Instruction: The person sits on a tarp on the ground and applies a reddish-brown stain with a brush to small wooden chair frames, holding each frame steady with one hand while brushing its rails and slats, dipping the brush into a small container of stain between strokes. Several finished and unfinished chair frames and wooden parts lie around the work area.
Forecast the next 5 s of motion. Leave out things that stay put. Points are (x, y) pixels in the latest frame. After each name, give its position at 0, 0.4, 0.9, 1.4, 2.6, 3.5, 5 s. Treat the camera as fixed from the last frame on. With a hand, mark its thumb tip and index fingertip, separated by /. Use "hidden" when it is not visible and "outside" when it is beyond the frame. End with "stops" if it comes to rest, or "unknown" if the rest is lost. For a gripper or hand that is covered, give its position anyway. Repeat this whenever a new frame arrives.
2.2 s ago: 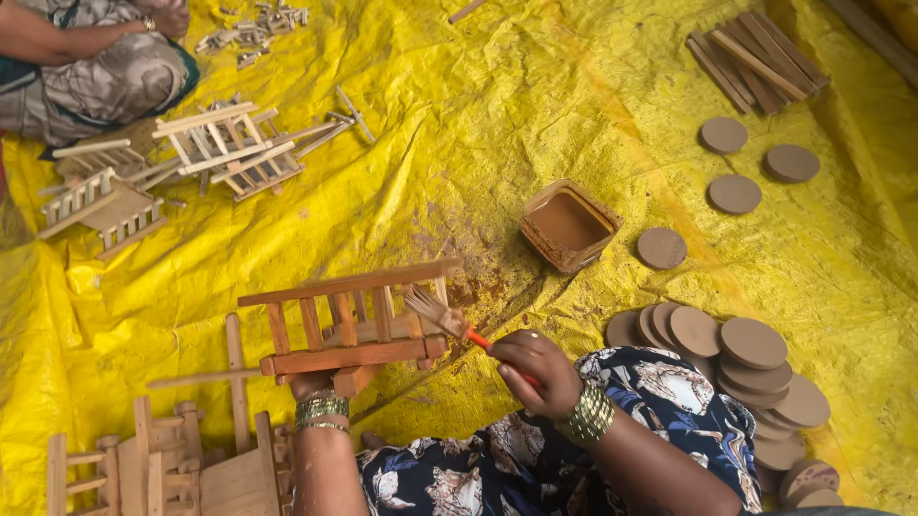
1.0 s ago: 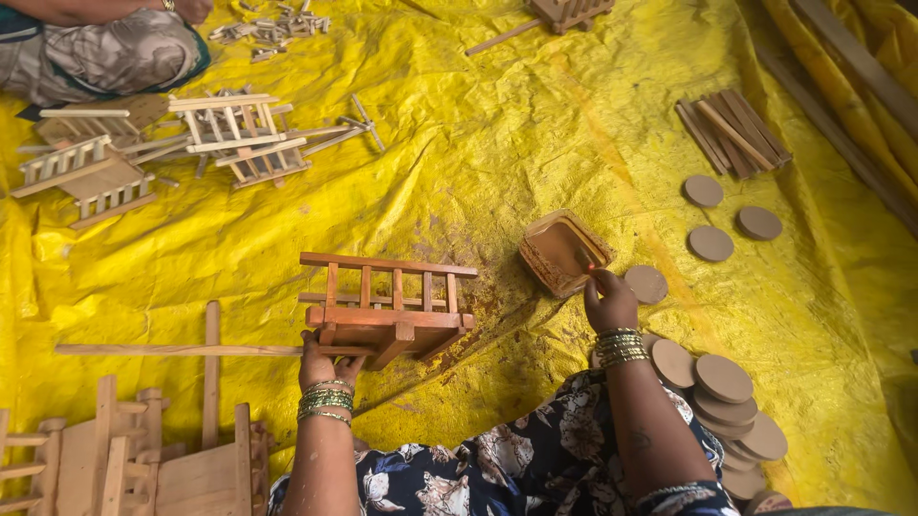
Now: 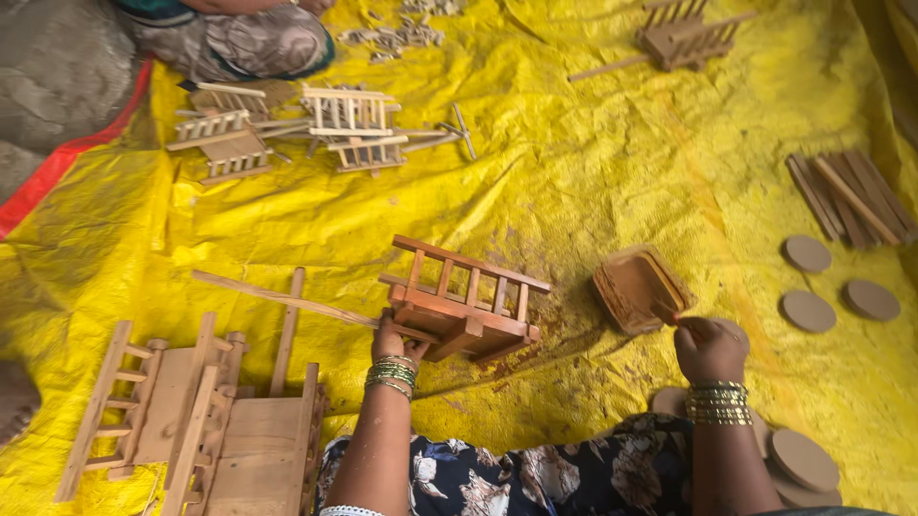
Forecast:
stained wooden frame with slatted rails and a long pole: (459, 308) (462, 300) (463, 304) (469, 308) (490, 314) (503, 318) (503, 319)
paintbrush with an orange-red handle: (677, 321) (686, 327) (602, 304) (511, 307) (571, 314) (555, 322) (619, 362)
left hand: (383, 302)/(399, 300) (385, 297)/(409, 296) (396, 299)/(407, 292) (402, 305)/(402, 300) (421, 302)/(418, 297) (451, 291)/(453, 286) (458, 311)/(440, 290)
right hand: (681, 328)/(680, 320) (691, 329)/(691, 321) (638, 326)/(625, 315) (527, 336)/(521, 321) (587, 342)/(583, 328) (566, 356)/(564, 338) (652, 390)/(641, 376)

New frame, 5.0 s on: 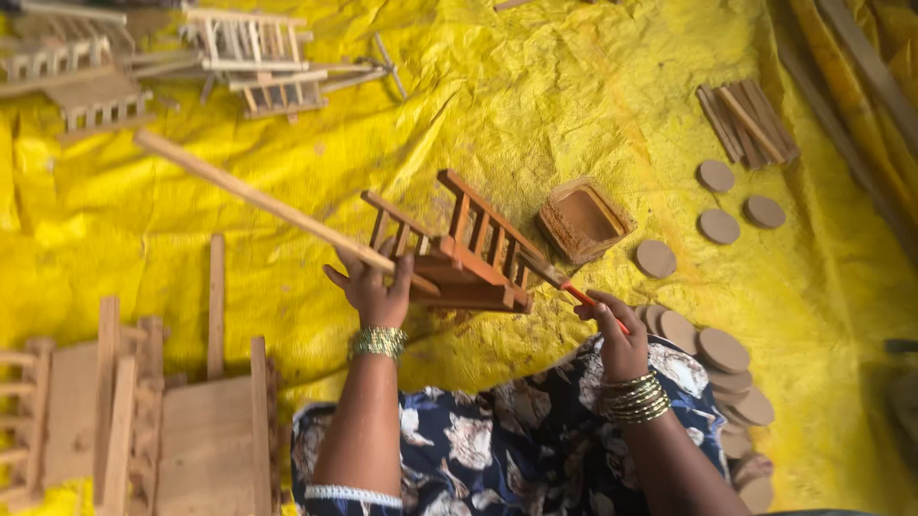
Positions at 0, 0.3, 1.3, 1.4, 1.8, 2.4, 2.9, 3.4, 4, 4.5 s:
stained wooden frame with slatted rails and a long pole: (456, 261) (454, 264) (410, 261) (409, 263) (401, 275) (422, 290) stops
paintbrush with an orange-red handle: (569, 288) (574, 291) (612, 238) (606, 233) (602, 235) (633, 242) (638, 252) (648, 263) (655, 255) (508, 242)
left hand: (409, 258)/(387, 238) (363, 263)/(343, 246) (326, 247)/(337, 248) (350, 250)/(344, 243) (370, 281)/(361, 264) (391, 292)/(381, 263) (391, 284)/(379, 255) (394, 283)/(383, 253) (396, 285)/(385, 253) (395, 292)/(383, 260)
right hand: (602, 308)/(590, 298) (609, 307)/(595, 298) (611, 233)/(613, 230) (605, 234)/(606, 231) (603, 239)/(602, 238) (666, 232)/(653, 235) (662, 244)/(654, 243) (673, 259)/(664, 260) (694, 264)/(679, 257) (561, 250)/(542, 244)

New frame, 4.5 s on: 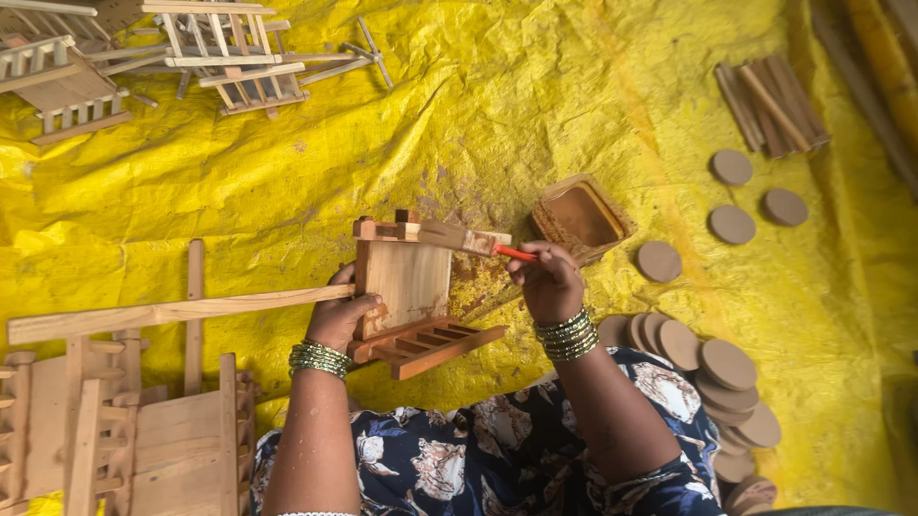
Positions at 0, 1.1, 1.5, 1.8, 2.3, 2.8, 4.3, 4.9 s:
stained wooden frame with slatted rails and a long pole: (412, 291) (412, 286) (412, 287) (415, 286) (415, 279) (412, 286) (426, 297) (433, 294)
paintbrush with an orange-red handle: (493, 248) (489, 265) (515, 257) (502, 269) (487, 258) (609, 223) (584, 233) (608, 251)
left hand: (377, 299)/(367, 263) (381, 293)/(369, 259) (381, 292)/(371, 257) (386, 287)/(377, 250) (387, 279)/(377, 242) (384, 285)/(375, 249) (374, 322)/(379, 282) (384, 311)/(390, 280)
right hand: (550, 256)/(529, 250) (523, 286)/(507, 273) (548, 270)/(529, 261) (549, 285)/(530, 275) (514, 280)/(501, 269) (608, 228)/(611, 221) (582, 230)/(585, 224) (611, 267)/(610, 253)

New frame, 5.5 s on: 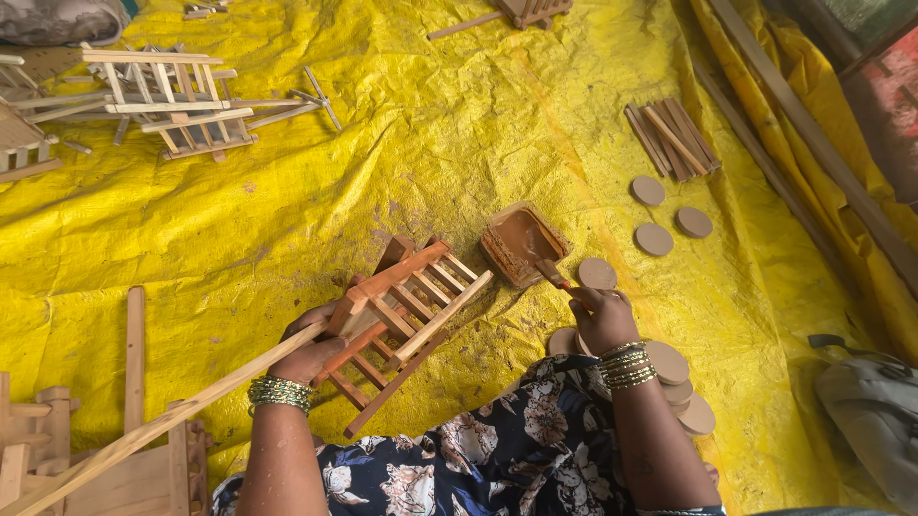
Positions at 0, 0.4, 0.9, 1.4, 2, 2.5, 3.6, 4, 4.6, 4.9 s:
paintbrush with an orange-red handle: (562, 284) (575, 261) (580, 274) (591, 268) (483, 270) (496, 283) (504, 305) (502, 294) (532, 293) (530, 306)
left hand: (344, 344)/(350, 307) (351, 338)/(353, 300) (362, 335)/(371, 296) (363, 333)/(372, 294) (346, 345)/(360, 299) (350, 346)/(356, 303) (349, 353)/(357, 304) (349, 355)/(356, 314) (349, 358)/(356, 323) (351, 362)/(355, 327)
right hand: (572, 303)/(570, 292) (596, 258)/(585, 254) (609, 266)/(597, 275) (629, 275)/(614, 278) (530, 252)/(520, 264) (543, 256)/(527, 276) (549, 272)/(536, 290) (542, 268)/(532, 288) (562, 269)/(545, 287) (554, 276)/(542, 292)

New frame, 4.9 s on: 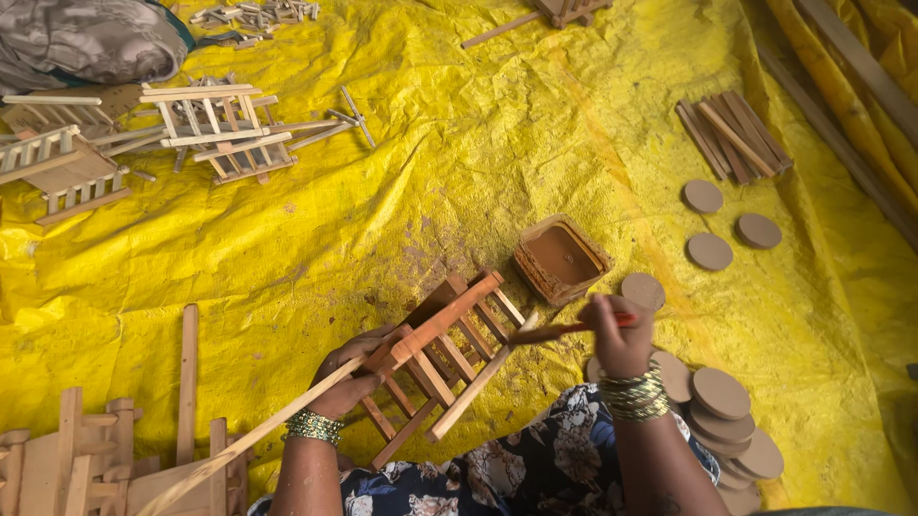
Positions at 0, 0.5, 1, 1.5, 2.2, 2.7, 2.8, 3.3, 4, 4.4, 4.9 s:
stained wooden frame with slatted rails and a long pole: (439, 353) (441, 353) (438, 354) (436, 352) (431, 348) (434, 350) (435, 352) (436, 355) (418, 334) stops
paintbrush with an orange-red handle: (567, 328) (572, 315) (547, 316) (531, 319) (538, 303) (557, 312) (575, 315) (567, 313) (519, 325) (550, 296) (565, 293)
left hand: (385, 380)/(388, 346) (386, 380)/(390, 346) (383, 378)/(389, 344) (383, 375)/(389, 338) (378, 378)/(384, 335) (381, 376)/(388, 341) (381, 378)/(389, 343) (380, 381)/(388, 346) (368, 355)/(370, 323) stops
right hand: (592, 297)/(580, 313) (612, 289)/(592, 303) (588, 293)/(574, 308) (553, 321)/(557, 328) (572, 293)/(565, 302) (577, 298)/(569, 305) (594, 291)/(585, 306) (592, 291)/(584, 307) (567, 312)/(546, 323) (577, 289)/(569, 297) (595, 279)/(581, 289)

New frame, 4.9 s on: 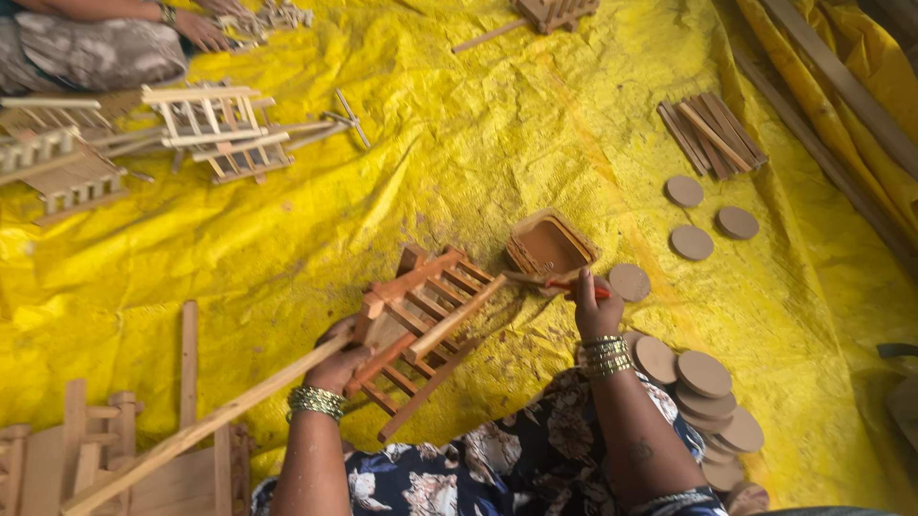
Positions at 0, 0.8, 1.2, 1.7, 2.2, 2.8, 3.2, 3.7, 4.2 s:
stained wooden frame with slatted rails and a long pole: (416, 328) (420, 326) (422, 325) (435, 325) (435, 329) (446, 334) (439, 336) (443, 334) (451, 334)
paintbrush with an orange-red handle: (555, 284) (522, 301) (523, 314) (530, 347) (538, 300) (532, 340) (532, 331) (491, 319) (517, 324)
left hand: (373, 348)/(369, 316) (373, 345)/(370, 312) (377, 345)/(376, 312) (386, 344)/(391, 308) (398, 345)/(405, 310) (402, 346)/(402, 317) (390, 356)/(396, 317) (399, 355)/(402, 323) (397, 359)/(402, 321)
right hand: (584, 270)/(570, 281) (545, 304)/(541, 316) (550, 312)/(546, 316) (564, 329)/(558, 337) (558, 292)/(552, 300) (538, 331)/(538, 333) (538, 325)/(542, 329) (499, 335)/(507, 330) (519, 336)/(501, 320)

